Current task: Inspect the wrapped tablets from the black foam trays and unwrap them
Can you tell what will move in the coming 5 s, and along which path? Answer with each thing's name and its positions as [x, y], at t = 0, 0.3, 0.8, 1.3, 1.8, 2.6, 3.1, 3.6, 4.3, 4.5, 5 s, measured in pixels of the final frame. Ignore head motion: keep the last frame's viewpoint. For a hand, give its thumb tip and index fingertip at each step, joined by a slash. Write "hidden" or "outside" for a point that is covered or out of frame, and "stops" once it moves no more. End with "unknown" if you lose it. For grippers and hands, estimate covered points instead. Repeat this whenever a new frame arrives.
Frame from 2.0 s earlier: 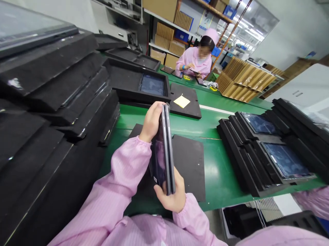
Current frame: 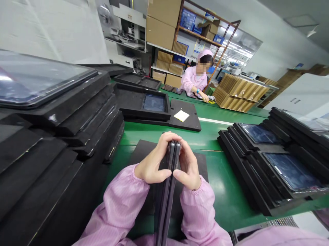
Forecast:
grey tablet in clear film: [170, 188] [169, 190] [170, 191] [172, 198] [148, 188] [155, 167] [155, 163] [157, 169] [173, 183] [212, 180] [193, 179]
grey tablet in clear film: [164, 188] [162, 190] [163, 191] [165, 196] [135, 193] hidden hidden hidden [144, 183] [141, 175] [138, 178]
left hand: [174, 171]/[181, 141] [174, 171]/[178, 144] [178, 171]/[181, 147] [180, 165]/[183, 153] [133, 155]/[141, 138] [145, 198]/[146, 186] [144, 196]/[145, 189] [145, 198]/[145, 189] [139, 202]/[139, 196] [131, 202]/[129, 190] [128, 207]/[128, 196]
right hand: [174, 173]/[172, 138] [173, 172]/[172, 139] [179, 165]/[178, 143] [181, 165]/[178, 148] [160, 167]/[154, 174] [175, 164]/[178, 170] [121, 210]/[118, 216] [167, 191]/[170, 198] [201, 191]/[194, 189] [227, 201]/[225, 195] [182, 202]/[174, 187]

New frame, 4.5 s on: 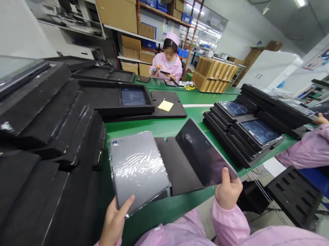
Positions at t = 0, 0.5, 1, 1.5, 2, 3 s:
grey tablet in clear film: [204, 154] [188, 159] [197, 149] stops
grey tablet in clear film: [139, 169] [136, 173] [150, 164] [156, 160] [162, 162] [165, 165]
left hand: [136, 194]/[131, 186] [133, 200]/[130, 192] [143, 194]/[142, 185] [156, 191]/[157, 180] [159, 191]/[157, 186] [152, 180]/[151, 172]
right hand: [218, 166]/[216, 163] [182, 181]/[173, 171] [189, 163]/[185, 159] [173, 163]/[170, 165] [151, 210]/[152, 213] [170, 192]/[166, 182]

